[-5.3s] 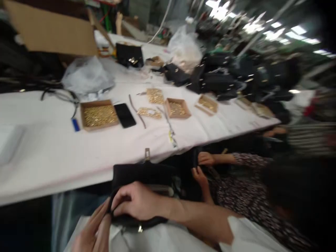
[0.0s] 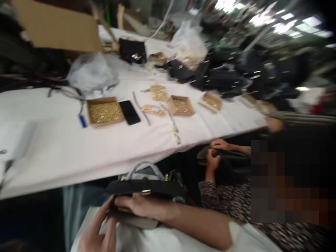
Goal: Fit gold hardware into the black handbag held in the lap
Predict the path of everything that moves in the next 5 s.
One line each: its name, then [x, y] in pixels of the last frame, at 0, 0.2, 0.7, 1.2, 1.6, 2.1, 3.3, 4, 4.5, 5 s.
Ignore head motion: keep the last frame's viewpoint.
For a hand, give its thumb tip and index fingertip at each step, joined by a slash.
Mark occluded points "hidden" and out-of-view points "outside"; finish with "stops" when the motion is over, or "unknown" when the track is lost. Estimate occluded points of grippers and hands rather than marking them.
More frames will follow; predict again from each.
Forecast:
left hand: [113, 211]/[114, 199] [110, 214]/[109, 201] [111, 214]/[112, 202] [113, 211]/[113, 202] [111, 214]/[112, 201] [111, 210]/[115, 200] [111, 212]/[115, 200] [115, 220]/[113, 215] [113, 214]/[112, 205] [114, 211]/[112, 204]
right hand: [120, 195]/[119, 198] [113, 201]/[113, 201] [115, 204]/[116, 211] unknown

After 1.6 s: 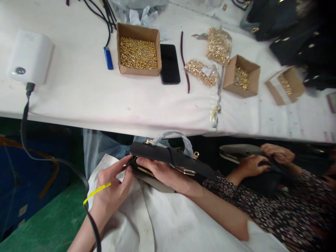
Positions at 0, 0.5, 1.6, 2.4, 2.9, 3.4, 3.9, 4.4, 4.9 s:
left hand: [130, 168]/[131, 157] [130, 165]/[134, 157] [130, 166]/[134, 158] [133, 174]/[133, 170] [132, 169]/[132, 162] [134, 167]/[133, 161] [138, 168]/[134, 158] [137, 168]/[133, 154] [138, 169]/[134, 158]
right hand: [137, 157]/[135, 156] [138, 166]/[138, 166] unknown

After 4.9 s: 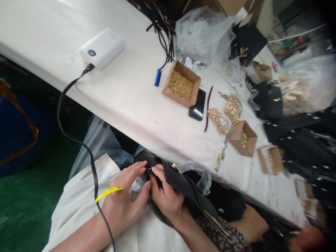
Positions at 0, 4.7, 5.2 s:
black handbag with gold clasp: [177, 188] hidden [213, 180]

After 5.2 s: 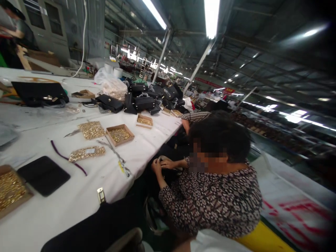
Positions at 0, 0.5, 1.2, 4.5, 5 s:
black handbag with gold clasp: [100, 230] outside outside [99, 243] [99, 244]
right hand: [123, 204]/[107, 210] outside outside outside outside

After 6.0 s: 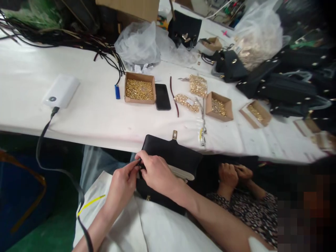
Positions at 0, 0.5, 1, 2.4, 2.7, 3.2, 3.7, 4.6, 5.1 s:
black handbag with gold clasp: [169, 172] [172, 171] [173, 171] [171, 174] [170, 174] [166, 176] [165, 176] [163, 178] [162, 177]
left hand: [137, 166]/[141, 160] [139, 166]/[144, 160] [140, 165]/[145, 161] [141, 169]/[145, 170] [143, 172]/[146, 173] [143, 173]/[145, 173] [140, 174]/[143, 175] [139, 177]/[141, 175] [137, 179]/[141, 178]
right hand: [145, 168]/[137, 160] [147, 170]/[140, 160] [148, 169]/[142, 159] [147, 168]/[140, 165] [148, 170]/[140, 166] [148, 172]/[140, 171] [149, 174]/[140, 173] [144, 175]/[136, 172] [144, 176]/[137, 173]

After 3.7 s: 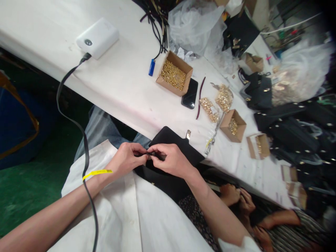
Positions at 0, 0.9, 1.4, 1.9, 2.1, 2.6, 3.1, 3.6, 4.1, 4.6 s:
black handbag with gold clasp: [171, 165] [168, 166] [167, 165] [168, 166] [168, 166] [167, 166] [167, 166] [169, 167] [169, 157] [170, 160]
left hand: [147, 155]/[149, 157] [145, 157]/[146, 157] [143, 158]/[146, 159] [143, 160]/[146, 160] [143, 159]/[146, 160] [144, 158]/[146, 158] [145, 158]/[146, 159] [145, 157]/[147, 158] [141, 164]/[144, 155] unknown
right hand: [155, 158]/[147, 154] [149, 157]/[144, 152] [150, 158]/[145, 153] [149, 159]/[145, 155] [149, 159]/[145, 155] [149, 160]/[143, 154] [149, 159]/[143, 155] [151, 161]/[146, 152] [147, 162]/[144, 149] [149, 166]/[149, 149]

